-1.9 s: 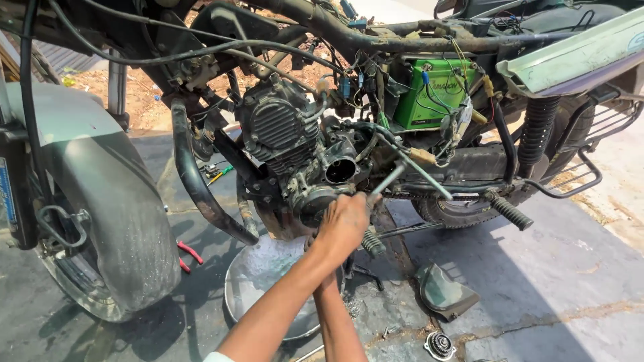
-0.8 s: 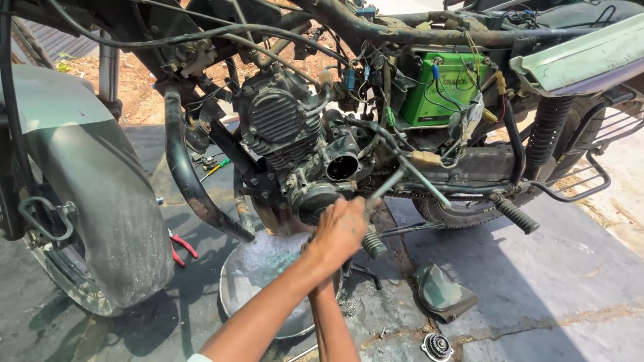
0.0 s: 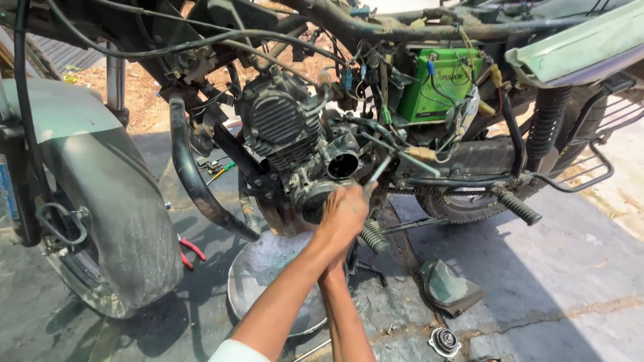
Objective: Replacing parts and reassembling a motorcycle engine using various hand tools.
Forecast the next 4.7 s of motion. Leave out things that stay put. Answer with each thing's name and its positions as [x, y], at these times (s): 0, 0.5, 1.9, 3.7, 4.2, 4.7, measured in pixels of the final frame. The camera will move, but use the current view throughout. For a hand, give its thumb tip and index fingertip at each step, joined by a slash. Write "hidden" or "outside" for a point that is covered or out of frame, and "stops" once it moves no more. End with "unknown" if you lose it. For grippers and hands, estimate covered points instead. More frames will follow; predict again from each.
silver T-handle socket wrench: [374, 179] [368, 170] [363, 158] hidden hidden hidden
starter motor with cable: [344, 135] [344, 135] [344, 135] [344, 135] [344, 135] [358, 136]
left hand: [369, 189]/[357, 196] [368, 185]/[354, 195] [361, 171]/[353, 183] [320, 150]/[301, 146] [329, 122]/[329, 123] [357, 113]/[359, 110]
right hand: [314, 222]/[319, 213] [314, 227]/[333, 208] [312, 212]/[324, 201] unknown

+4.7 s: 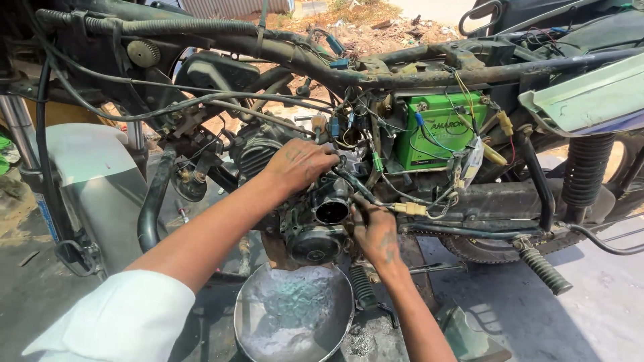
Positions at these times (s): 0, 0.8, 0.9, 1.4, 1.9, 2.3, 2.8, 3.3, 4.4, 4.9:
right hand: [353, 213]/[353, 201] [345, 176]/[340, 170] [348, 179]/[344, 172] [354, 178]/[353, 162] [352, 181]/[348, 167] [357, 182]/[352, 163] [361, 186]/[354, 159] [361, 188]/[356, 160] [355, 187]/[354, 170] [339, 173]/[344, 164]

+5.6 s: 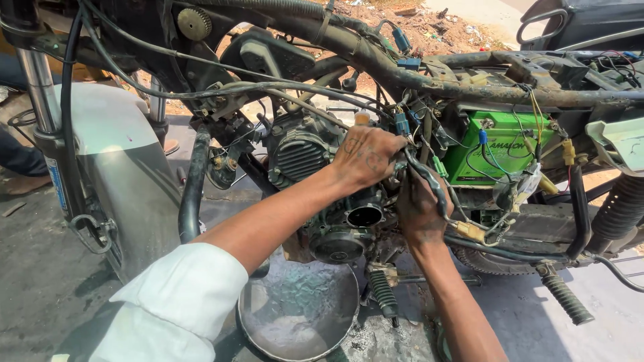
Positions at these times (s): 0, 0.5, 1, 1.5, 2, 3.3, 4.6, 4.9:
starter motor with cable: [397, 176] [453, 230] [501, 353] [506, 297] [475, 282] hidden hidden hidden
left hand: [392, 151]/[391, 148] [455, 214]/[445, 206] [489, 347]/[477, 328] [420, 316]/[413, 302] [420, 332]/[419, 312] [413, 340]/[415, 315] [419, 339]/[416, 321] [420, 341]/[417, 323]
right hand: [407, 175]/[412, 160] [421, 242]/[457, 210] outside/[499, 327] [495, 319]/[511, 293] [476, 297]/[488, 277] [410, 202]/[414, 196] [426, 117]/[425, 124] [425, 114]/[420, 129]

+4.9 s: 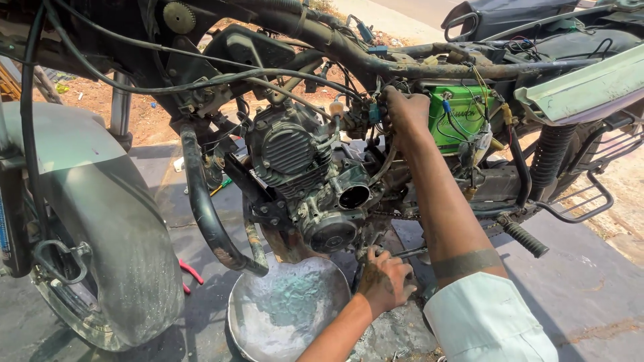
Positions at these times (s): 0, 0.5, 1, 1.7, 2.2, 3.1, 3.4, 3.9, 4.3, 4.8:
left hand: [413, 291]/[408, 277] [413, 289]/[407, 276] [410, 286]/[405, 276] [410, 288]/[403, 278] [408, 291]/[401, 282] [411, 292]/[401, 277] [388, 288]/[388, 272] [382, 274]/[381, 257] [399, 274]/[388, 264] [413, 281]/[405, 271]
right hand: [386, 92]/[384, 106] [386, 94]/[386, 103] [385, 103]/[385, 108] [362, 133]/[382, 118] [378, 121]/[381, 131] [398, 178]/[402, 170] [401, 157]/[409, 152] [398, 163]/[410, 167] [413, 163]/[417, 170] [407, 154]/[409, 152]

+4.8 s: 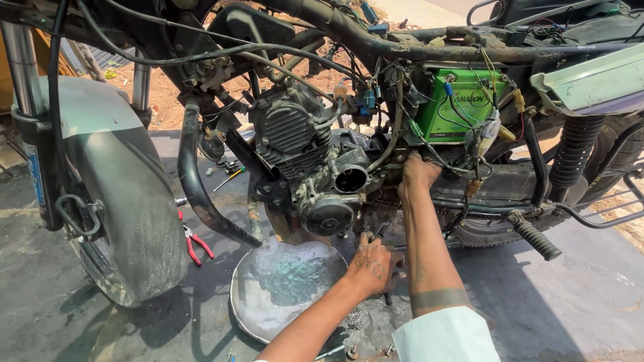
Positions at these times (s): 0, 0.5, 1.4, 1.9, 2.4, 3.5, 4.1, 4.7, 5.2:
left hand: [401, 276]/[394, 265] [398, 277]/[392, 263] [390, 266]/[391, 269] [393, 271]/[397, 258] [392, 269]/[392, 271] [388, 265]/[388, 272] [396, 271]/[399, 264] [398, 266]/[398, 268] [381, 269]/[384, 264]
right hand: [410, 147]/[413, 145] [409, 158]/[420, 161] [394, 172]/[397, 178] [395, 160]/[408, 160] [424, 152]/[419, 155] [421, 161]/[421, 160] [382, 128]/[379, 129] [380, 105]/[379, 108] [388, 118]/[392, 127]

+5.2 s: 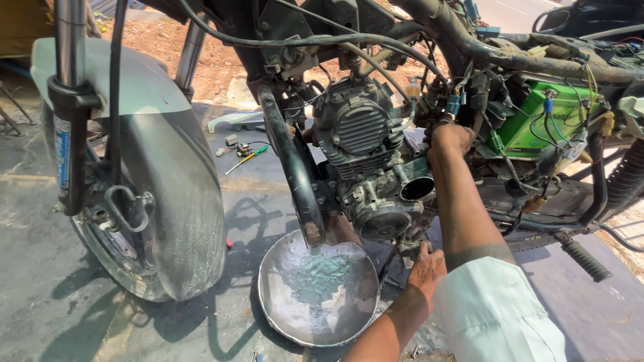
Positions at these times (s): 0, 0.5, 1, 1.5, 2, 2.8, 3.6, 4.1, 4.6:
silver T-handle socket wrench: hidden hidden hidden hidden hidden outside outside outside [458, 318]
left hand: [434, 290]/[437, 284] [457, 297]/[460, 279] [402, 241]/[362, 205] [415, 237]/[379, 202] [413, 238]/[382, 206] [370, 293]/[369, 252] outside [455, 278]/[457, 287] [449, 261]/[447, 269]
right hand: [454, 128]/[455, 138] [469, 152]/[461, 151] [478, 260]/[473, 264] [442, 266]/[437, 261] [434, 298]/[432, 297] outside outside outside outside/[455, 351]

